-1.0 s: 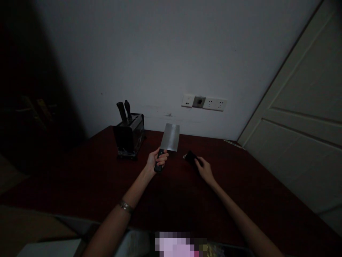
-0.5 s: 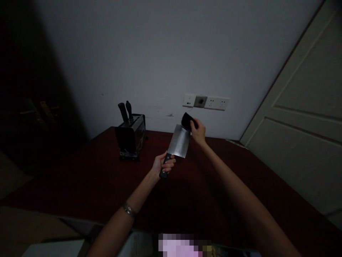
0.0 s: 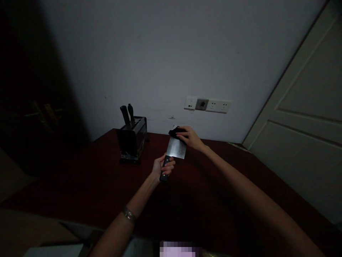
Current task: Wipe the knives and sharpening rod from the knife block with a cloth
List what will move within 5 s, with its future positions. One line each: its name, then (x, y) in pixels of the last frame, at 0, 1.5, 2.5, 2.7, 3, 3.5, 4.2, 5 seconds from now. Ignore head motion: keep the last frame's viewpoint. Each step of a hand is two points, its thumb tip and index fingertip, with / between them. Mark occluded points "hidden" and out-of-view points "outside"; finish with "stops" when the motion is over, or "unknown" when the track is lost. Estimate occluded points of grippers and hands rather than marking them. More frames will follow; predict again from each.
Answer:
steel cleaver with black handle: (175, 149) (176, 140) (176, 147) (178, 149) (176, 141) (177, 148) stops
black and white cloth: (176, 132) (168, 147) (171, 138) (178, 124) (169, 149) (178, 125) (184, 126) (181, 129)
left hand: (167, 154)/(169, 159) (168, 155)/(170, 163) (169, 155)/(171, 164) stops
right hand: (178, 136)/(176, 134) (173, 150)/(168, 149) (177, 142)/(171, 140) (181, 129)/(177, 127) (177, 154)/(170, 151) (184, 131)/(178, 130) (190, 132)/(184, 130) (186, 136)/(180, 133)

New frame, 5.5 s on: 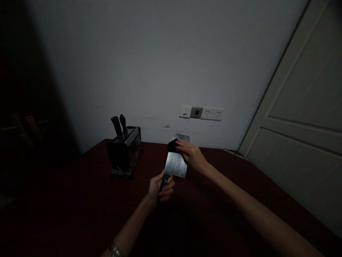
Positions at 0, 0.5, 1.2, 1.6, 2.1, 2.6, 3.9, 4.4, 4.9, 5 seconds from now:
black and white cloth: (174, 146) (166, 157) (176, 134) (171, 143) (168, 170) (176, 158) (167, 156) (173, 134) (185, 137) (185, 137)
right hand: (181, 152)/(174, 150) (177, 164)/(168, 162) (183, 141)/(175, 138) (181, 148)/(172, 145) (182, 173)/(171, 171) (188, 165)/(178, 161) (177, 160)/(169, 160) (182, 139)/(173, 137) (193, 141)/(185, 139) (193, 144)/(185, 141)

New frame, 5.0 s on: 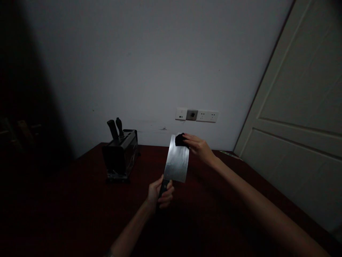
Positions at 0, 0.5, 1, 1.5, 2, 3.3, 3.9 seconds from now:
steel cleaver with black handle: (176, 166) (170, 160) (171, 160) (176, 158) (176, 166) (175, 164) (173, 162)
black and white cloth: (181, 139) (175, 169) (166, 172) (162, 170) (168, 157) (170, 166) (169, 171)
right hand: (188, 146)/(180, 143) (188, 176)/(176, 174) (175, 179)/(168, 178) (172, 176)/(164, 174) (178, 163)/(170, 161) (179, 172)/(171, 170) (170, 178)/(165, 175)

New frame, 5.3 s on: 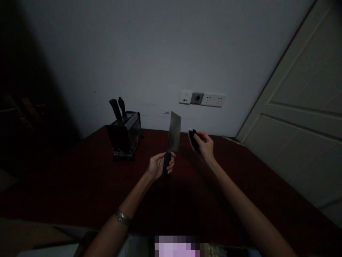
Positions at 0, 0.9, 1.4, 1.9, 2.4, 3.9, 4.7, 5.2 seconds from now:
steel cleaver with black handle: (173, 138) (165, 134) (169, 134) (167, 134) (170, 138) (172, 139) (162, 132) (156, 131)
black and white cloth: (193, 140) (188, 138) (172, 145) (171, 145) (179, 127) (170, 150) (180, 164) (189, 170)
left hand: (167, 153)/(175, 156) (173, 154)/(169, 155) (176, 157)/(171, 156) (176, 156)/(170, 157) (178, 159)/(172, 159) (179, 161)/(174, 160) (170, 144)/(171, 148) (164, 132)/(166, 133)
right hand: (194, 134)/(195, 134) (189, 137)/(190, 136) (174, 151)/(171, 149) (172, 151)/(169, 150) (181, 130)/(178, 129) (172, 156)/(170, 155) (181, 168)/(177, 165) (175, 161)/(174, 140)

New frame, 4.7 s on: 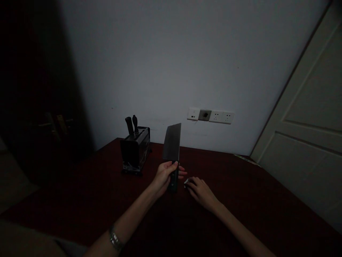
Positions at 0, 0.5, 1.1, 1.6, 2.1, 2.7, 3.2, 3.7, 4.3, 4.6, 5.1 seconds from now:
steel cleaver with black handle: (172, 149) (166, 147) (173, 140) (168, 131) (174, 134) (168, 159) (165, 164) (172, 165) (176, 170) (181, 166) (179, 164)
black and white cloth: (189, 183) (199, 193) (199, 193) (199, 193) (199, 193) (199, 193) (189, 182) (176, 158) (182, 145) (165, 171) (164, 171)
left hand: (179, 162)/(180, 166) (173, 149)/(176, 150) (176, 140)/(186, 142) (170, 139)/(192, 136) (182, 162)/(193, 172) (180, 159)/(186, 162) (174, 179)/(174, 183) (177, 186)/(176, 190) (179, 194)/(178, 198) (181, 196)/(180, 199) (179, 193)/(180, 196)
right hand: (190, 188)/(186, 184) (184, 181)/(183, 160) (185, 161)/(181, 148) (185, 144)/(178, 129) (191, 139)/(190, 127) (187, 183)/(188, 162) (197, 191)/(191, 184) (186, 163)/(179, 156) (186, 154)/(180, 150) (174, 174)/(166, 172) (172, 176)/(165, 174)

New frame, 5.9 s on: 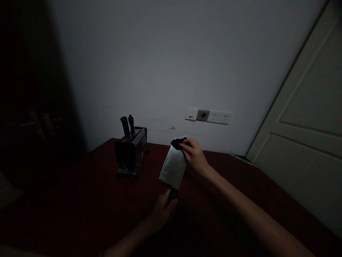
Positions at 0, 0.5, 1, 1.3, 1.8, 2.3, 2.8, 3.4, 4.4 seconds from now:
steel cleaver with black handle: (173, 171) (174, 171) (173, 166) (175, 170) (175, 172) (175, 170) (176, 166) (176, 172) (172, 163)
black and white cloth: (178, 143) (176, 167) (168, 175) (184, 142) (180, 151) (167, 165) (160, 177) (181, 147) (170, 177)
right hand: (182, 150)/(176, 146) (183, 172)/(175, 168) (175, 184)/(167, 180) (189, 150)/(183, 145) (185, 159)/(178, 155) (173, 170)/(167, 167) (164, 188)/(158, 186) (185, 153)/(180, 149) (174, 183)/(173, 182)

